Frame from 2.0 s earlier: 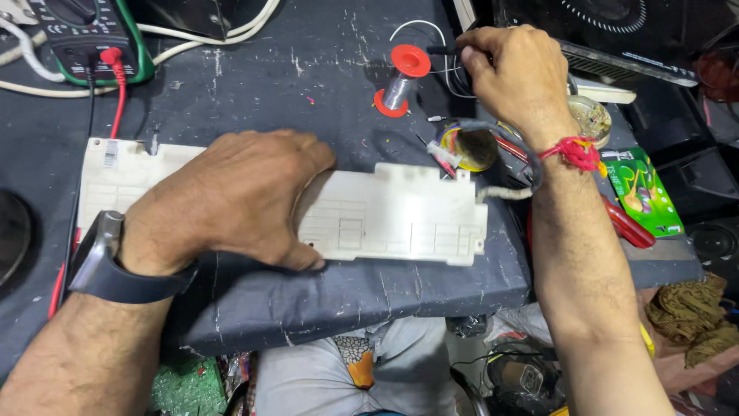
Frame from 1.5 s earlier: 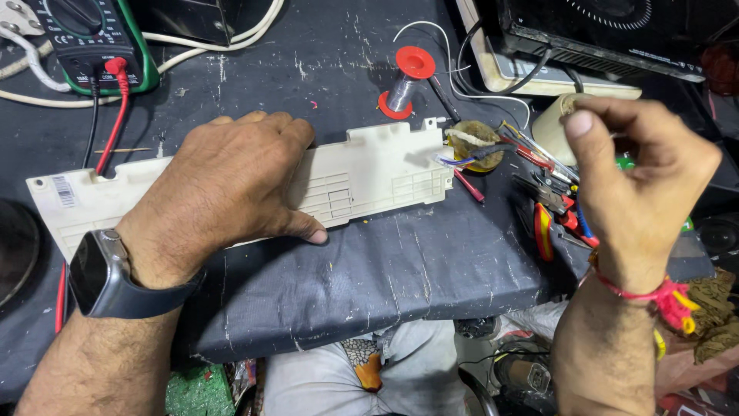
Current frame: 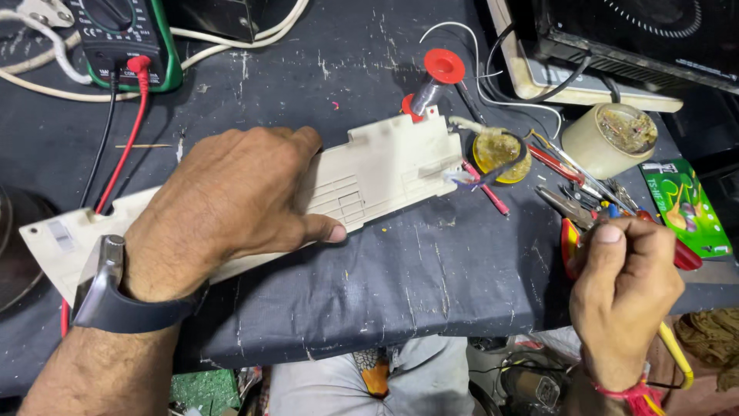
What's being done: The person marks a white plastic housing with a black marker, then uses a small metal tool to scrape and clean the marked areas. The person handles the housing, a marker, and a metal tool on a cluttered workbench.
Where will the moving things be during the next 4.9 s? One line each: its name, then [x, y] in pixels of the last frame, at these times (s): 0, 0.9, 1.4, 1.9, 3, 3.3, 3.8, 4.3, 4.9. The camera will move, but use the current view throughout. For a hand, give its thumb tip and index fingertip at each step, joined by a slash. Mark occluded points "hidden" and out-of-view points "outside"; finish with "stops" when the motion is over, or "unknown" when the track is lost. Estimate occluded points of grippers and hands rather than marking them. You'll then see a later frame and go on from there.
white plastic housing: [260, 210] [250, 216] stops
left hand: [339, 246]/[297, 176] [338, 254]/[295, 172] [340, 253]/[298, 172] [340, 251]/[301, 170] [332, 248]/[304, 168] [325, 247]/[304, 170] [326, 252]/[298, 171] [319, 243]/[298, 172] [315, 243]/[301, 174]
right hand: [598, 232]/[599, 238] [372, 233]/[369, 209] [371, 229]/[371, 207] [372, 229]/[373, 207] [370, 225]/[370, 209] [371, 224]/[372, 210] [365, 220]/[368, 208] [363, 217]/[366, 202] [365, 217]/[370, 209]

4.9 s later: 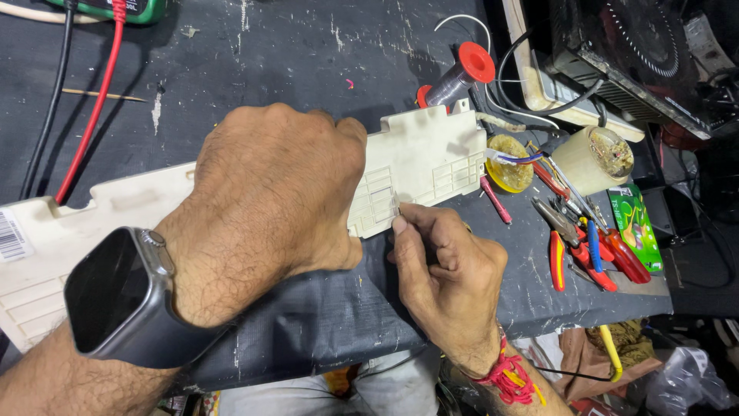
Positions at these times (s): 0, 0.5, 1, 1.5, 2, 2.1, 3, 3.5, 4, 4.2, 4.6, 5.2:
small metal blade tool: [396, 205] [396, 208] [400, 209] [397, 212] [395, 211] [395, 211] [398, 206] [409, 204] [403, 207] [411, 203] [404, 206] [402, 208]
left hand: [333, 243]/[324, 163] [337, 245]/[323, 162] [349, 255]/[318, 165] [352, 259]/[320, 167] [341, 246]/[320, 167] [342, 248]/[321, 167] [343, 249]/[319, 165] [343, 251]/[317, 162] [356, 262]/[321, 152] [357, 262]/[325, 149] stops
right hand: [399, 222]/[405, 213] [399, 224]/[407, 211] [407, 224]/[410, 208] [404, 230]/[405, 213] [402, 231]/[402, 213] [402, 230]/[402, 212] [401, 222]/[405, 198] [415, 221]/[424, 200] [415, 223]/[421, 208] [420, 221]/[427, 208] [413, 225]/[415, 208] [409, 224]/[412, 207]

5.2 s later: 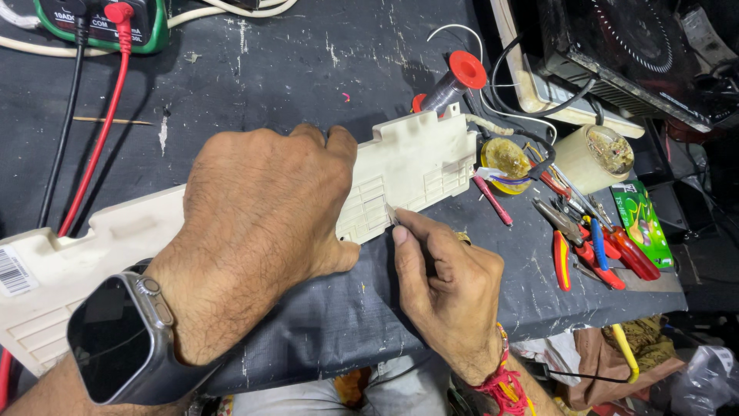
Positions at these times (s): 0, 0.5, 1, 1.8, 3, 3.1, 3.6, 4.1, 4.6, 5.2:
white plastic housing: [252, 223] [252, 224] [248, 224] [246, 229] [245, 225] [246, 226] [246, 226] [245, 225] [244, 225] [239, 238]
left hand: [353, 268]/[317, 160] [347, 263]/[312, 171] [349, 271]/[314, 173] [340, 260]/[313, 172] [345, 271]/[310, 167] [347, 272]/[309, 167] [347, 271]/[309, 167] [347, 272]/[309, 166] [347, 271]/[308, 167] [325, 271]/[318, 167]
right hand: [399, 231]/[402, 214] [390, 228]/[395, 221] [388, 232]/[392, 222] [383, 231]/[391, 226] [398, 217]/[397, 202] [396, 222]/[397, 209] [391, 224]/[399, 215] [394, 220]/[399, 213] [396, 221]/[402, 205] [423, 228]/[405, 209]

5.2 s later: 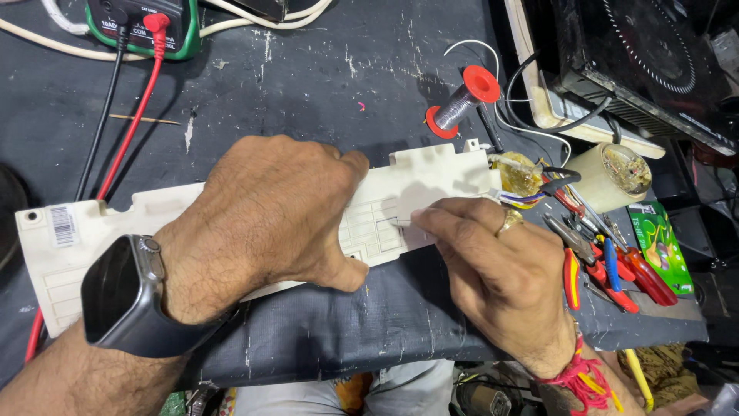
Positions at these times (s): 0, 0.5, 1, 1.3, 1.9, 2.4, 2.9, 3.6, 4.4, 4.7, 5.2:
white plastic housing: [266, 237] [268, 236] [266, 229] [258, 229] [270, 232] [266, 233] [273, 233] [305, 199] [285, 221] stops
small metal blade tool: [404, 223] [388, 211] [371, 206] [361, 212] [367, 210] [387, 209] [403, 218] [479, 281] [390, 248] [387, 244] [381, 246]
left hand: [345, 273]/[342, 173] [340, 267]/[336, 175] [344, 292]/[328, 177] [338, 294]/[313, 185] [337, 291]/[310, 194] [339, 289]/[316, 194] [349, 297]/[324, 187] [336, 266]/[370, 169] [333, 312]/[385, 198] [331, 307]/[383, 203] [334, 310]/[389, 203]
right hand: [442, 235]/[425, 215] [403, 221]/[402, 197] [388, 206]/[384, 199] [385, 212]/[378, 208] [386, 207]/[386, 204] [406, 202]/[414, 205] [421, 228]/[413, 214] [498, 289]/[489, 273] [429, 253]/[409, 242] [425, 253]/[406, 239] [427, 267]/[393, 245]

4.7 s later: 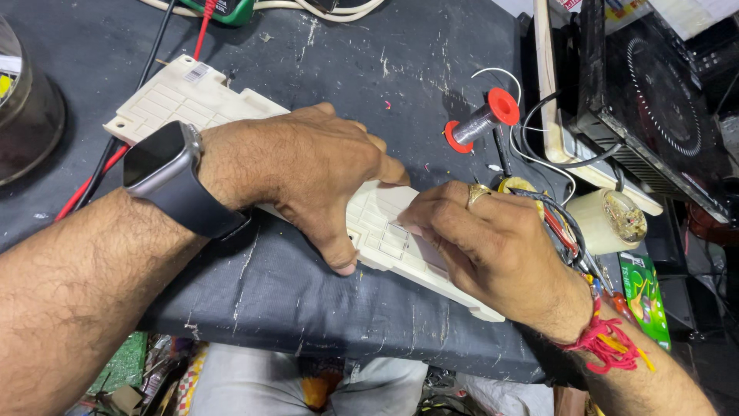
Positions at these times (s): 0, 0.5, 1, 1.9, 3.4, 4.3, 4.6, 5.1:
left hand: [331, 276]/[397, 191] [333, 278]/[402, 192] [331, 277]/[398, 192] [317, 268]/[389, 191] [326, 271]/[375, 205] [333, 277]/[370, 213] [329, 275]/[373, 207] [327, 279]/[368, 213]
right hand: [431, 239]/[416, 219] [430, 252]/[403, 222] [428, 249]/[408, 224] [440, 255]/[405, 227] [429, 255]/[397, 229] [422, 251]/[387, 228] [425, 253]/[387, 227] [432, 252]/[390, 226]

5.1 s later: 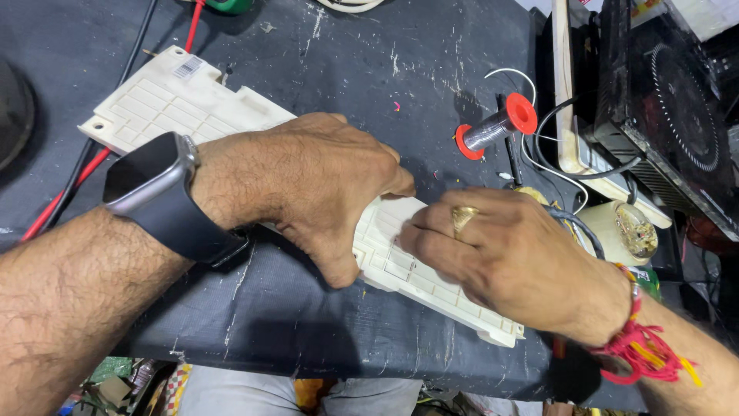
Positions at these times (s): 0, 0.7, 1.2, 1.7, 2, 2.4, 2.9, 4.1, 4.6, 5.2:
left hand: [332, 287]/[378, 216] [332, 281]/[379, 211] [335, 285]/[380, 217] [324, 282]/[372, 216] [331, 284]/[382, 212] [330, 280]/[382, 204] [332, 288]/[386, 218] [333, 284]/[393, 208] [336, 288]/[396, 211] [339, 287]/[382, 220]
right hand: [445, 263]/[403, 233] [443, 263]/[397, 231] [435, 258]/[400, 234] [436, 265]/[404, 235] [438, 257]/[406, 233] [437, 258]/[403, 230] [430, 258]/[392, 234] [430, 270]/[400, 239] [431, 268]/[400, 241] [436, 268]/[402, 239]

